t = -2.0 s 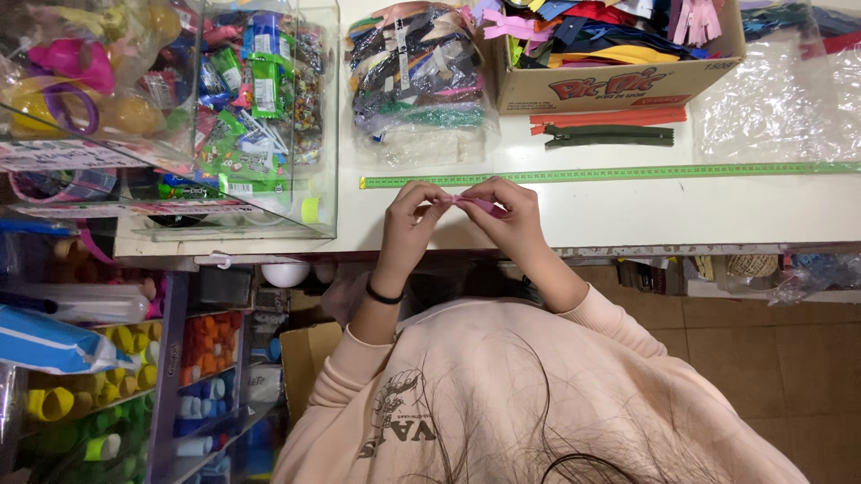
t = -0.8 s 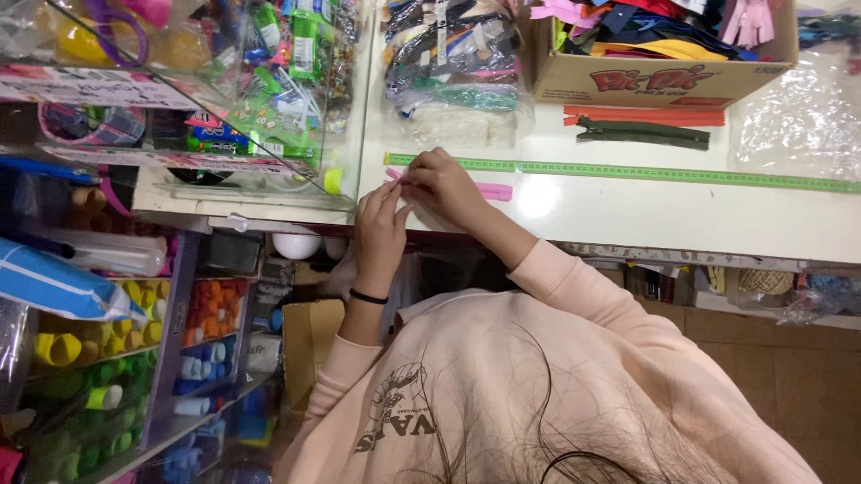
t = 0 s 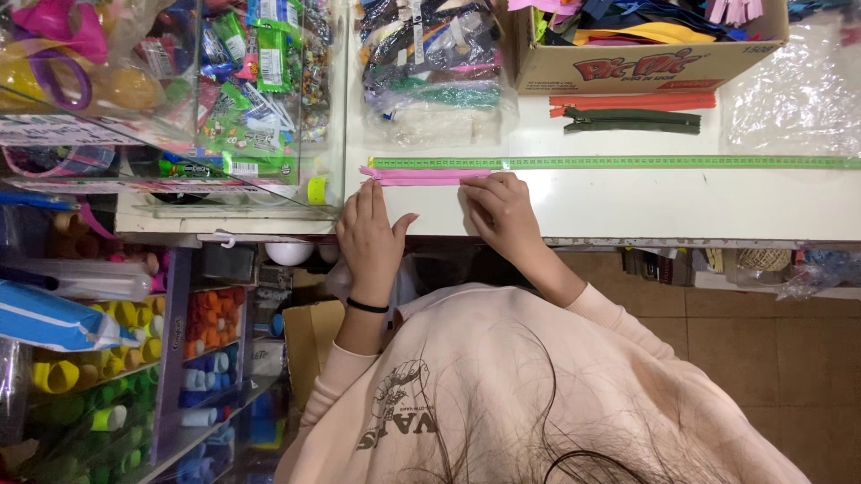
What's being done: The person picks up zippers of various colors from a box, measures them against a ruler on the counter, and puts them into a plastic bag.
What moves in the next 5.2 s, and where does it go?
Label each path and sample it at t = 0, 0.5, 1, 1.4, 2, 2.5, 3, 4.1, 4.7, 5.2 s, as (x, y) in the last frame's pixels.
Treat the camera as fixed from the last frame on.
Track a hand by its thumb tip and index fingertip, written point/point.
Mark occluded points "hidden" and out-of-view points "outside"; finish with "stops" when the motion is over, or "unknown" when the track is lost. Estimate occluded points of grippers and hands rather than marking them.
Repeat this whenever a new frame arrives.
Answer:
pink zipper: (428, 176) (425, 177) (430, 186) (456, 133) (438, 84) stops
pink zipper: (538, 4) (538, 4) (538, 4) (538, 4) (538, 4) (537, 9) (609, 45) (477, 177) (515, 150) (514, 167)
left hand: (420, 215)/(377, 185) (411, 209)/(376, 185) (394, 203)/(381, 185) (409, 163)/(405, 164) (459, 163)/(453, 142) (533, 17)/outside (643, 114)/(632, 84) (486, 169)/(484, 175) (495, 194)/(499, 169) (448, 188)/(459, 189)
right hand: (469, 200)/(461, 190) (480, 195)/(472, 188) (481, 198)/(478, 189) (500, 162)/(504, 155) (486, 155)/(478, 143) (609, 110)/(603, 100) (618, 97)/(610, 94) (489, 179)/(483, 196) (502, 182)/(491, 186) (581, 161)/(587, 174)

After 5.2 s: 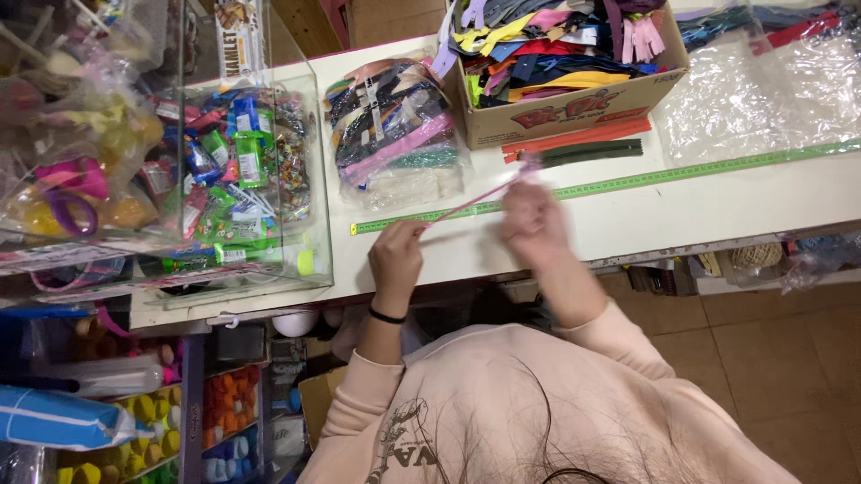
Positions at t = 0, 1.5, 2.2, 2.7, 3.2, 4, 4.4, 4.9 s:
pink zipper: (476, 200) (445, 228) (407, 225) (401, 224) (400, 225) (404, 148) stops
left hand: (418, 229)/(428, 228) (369, 250)/(358, 234) (366, 252)/(343, 228) (363, 250)/(339, 227) (362, 249)/(338, 227) (394, 183)/(387, 189) (418, 192)/(372, 172) (507, 195)/(504, 171)
right hand: (530, 185)/(537, 195) (410, 237)/(406, 236) (444, 242)/(433, 242) (455, 236)/(442, 233) (459, 234)/(446, 230) (445, 193)/(441, 181) (439, 192)/(434, 163) (530, 73)/(524, 58)

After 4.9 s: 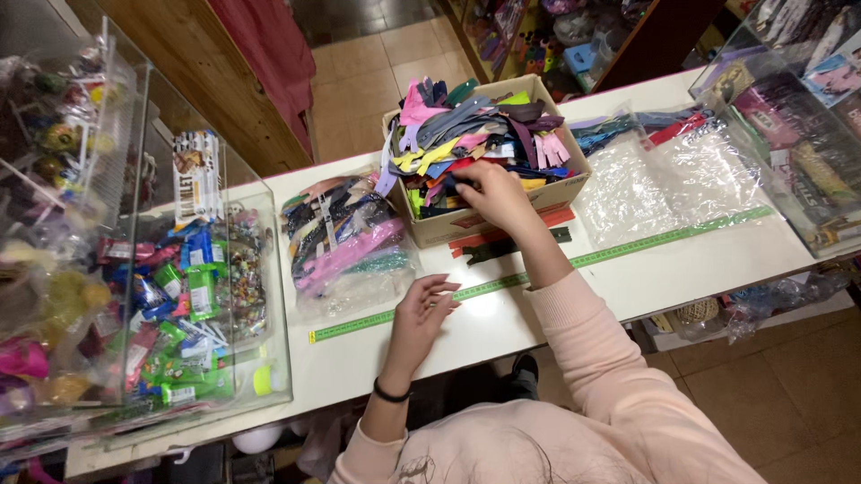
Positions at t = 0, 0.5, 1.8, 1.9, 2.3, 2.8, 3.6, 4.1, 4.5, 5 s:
navy blue zipper: (464, 180) (463, 189) (418, 359) (398, 342) (403, 337) (427, 373) (434, 295) (420, 316) (458, 321) (442, 347)
left hand: (450, 298)/(445, 275) (453, 280)/(463, 272) (385, 325)/(385, 321) (382, 326)/(382, 324) (387, 329)/(384, 328) (397, 336)/(395, 334) (405, 339)/(384, 311) (420, 352)/(416, 351) (439, 376)/(435, 375) (425, 339)/(417, 328)
right hand: (458, 188)/(452, 175) (461, 193)/(455, 178) (399, 343)/(394, 326) (396, 335)/(402, 326) (390, 343)/(402, 336) (403, 349)/(414, 350) (436, 323)/(433, 331) (438, 329)/(439, 334) (492, 279)/(490, 282) (427, 339)/(426, 342)

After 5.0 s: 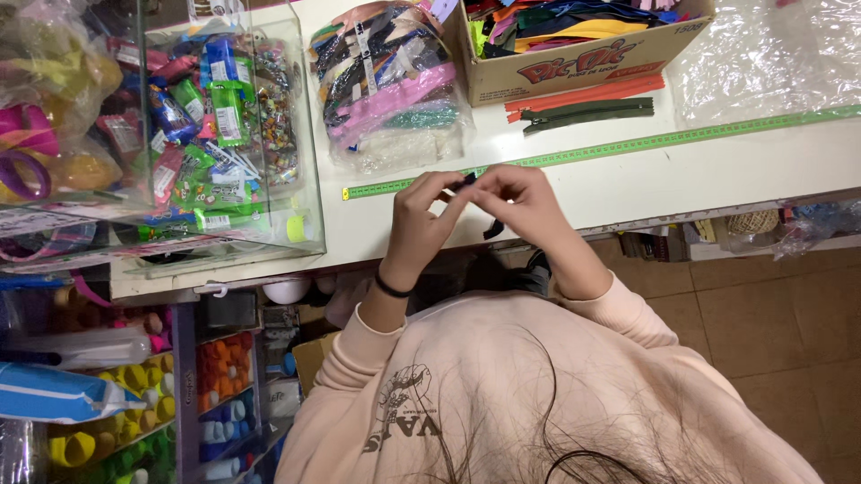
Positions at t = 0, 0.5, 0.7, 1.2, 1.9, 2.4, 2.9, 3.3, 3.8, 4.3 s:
navy blue zipper: (492, 202) (424, 205) (395, 218) (388, 199) (388, 189) (400, 198) (403, 135) (387, 103) stops
left hand: (473, 192)/(464, 180) (394, 191)/(399, 197) (358, 203)/(334, 192) (363, 221)/(349, 205) (363, 222)/(347, 200) (365, 222)/(354, 203) (381, 161)/(369, 159) (406, 171)/(356, 143) (483, 133)/(477, 108) (526, 93)/(524, 78)
right hand: (473, 195)/(471, 197) (428, 202)/(432, 171) (411, 219)/(405, 210) (454, 201)/(435, 203) (457, 199)/(444, 198) (453, 197)/(443, 187) (445, 155)/(450, 150) (434, 158)/(423, 134) (513, 25)/(498, 8) (506, 35)/(497, 33)

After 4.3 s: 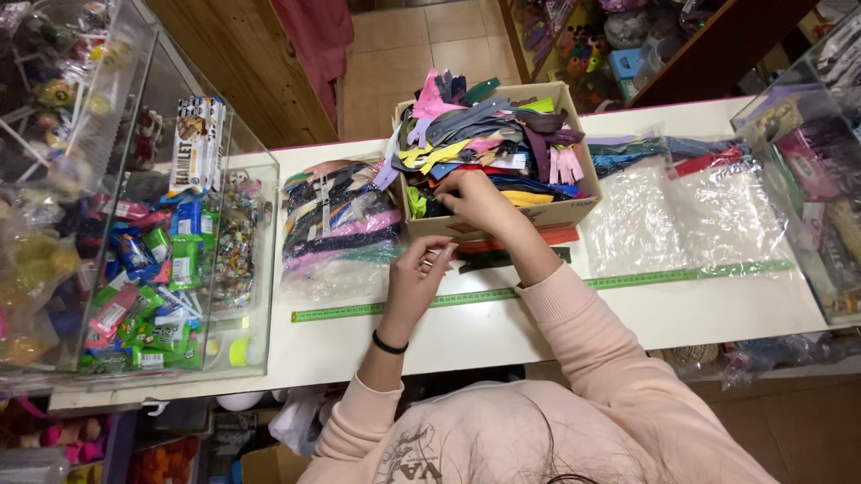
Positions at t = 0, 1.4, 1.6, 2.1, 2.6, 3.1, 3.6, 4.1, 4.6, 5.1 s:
lime green zipper: (417, 202) (454, 179) (440, 211) (390, 304) (394, 327) (401, 335) (399, 283) (403, 314) (436, 328) (395, 340)
left hand: (449, 253)/(449, 240) (420, 169)/(426, 168) (383, 197)/(388, 197) (361, 293)/(373, 295) (359, 334)/(362, 337) (370, 343)/(374, 350) (349, 333)/(327, 301) (382, 347)/(381, 346) (410, 387)/(403, 361) (377, 342)/(382, 343)
right hand: (441, 198)/(436, 195) (448, 204)/(446, 208) (465, 223)/(472, 191) (399, 310)/(393, 318) (362, 348)/(375, 345) (376, 346)/(378, 357) (409, 323)/(404, 331) (404, 335)/(400, 343) (457, 305)/(457, 322) (377, 351)/(395, 339)

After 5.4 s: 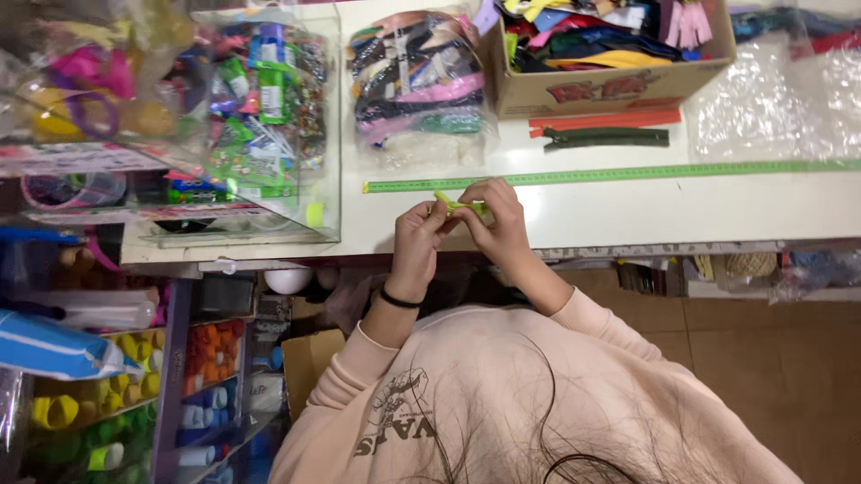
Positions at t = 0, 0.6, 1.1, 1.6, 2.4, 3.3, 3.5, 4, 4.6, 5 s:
lime green zipper: (463, 207) (404, 200) (405, 193) (401, 191) (399, 189) (462, 190) (544, 188) (752, 183) (748, 97) (717, 39)
left hand: (441, 198)/(451, 209) (396, 224)/(395, 211) (398, 222)/(377, 200) (398, 221)/(372, 200) (399, 219)/(371, 197) (460, 214)/(454, 213) (544, 202)/(543, 201) (709, 186)/(723, 181) (763, 162)/(809, 118) (766, 160)/(805, 121)
right hand: (451, 208)/(462, 201) (406, 202)/(406, 193) (451, 220)/(442, 204) (449, 220)/(440, 206) (451, 216)/(441, 205) (482, 219)/(480, 194) (544, 214)/(557, 193) (740, 203)/(750, 196) (744, 128)/(753, 114) (739, 38)/(750, 25)

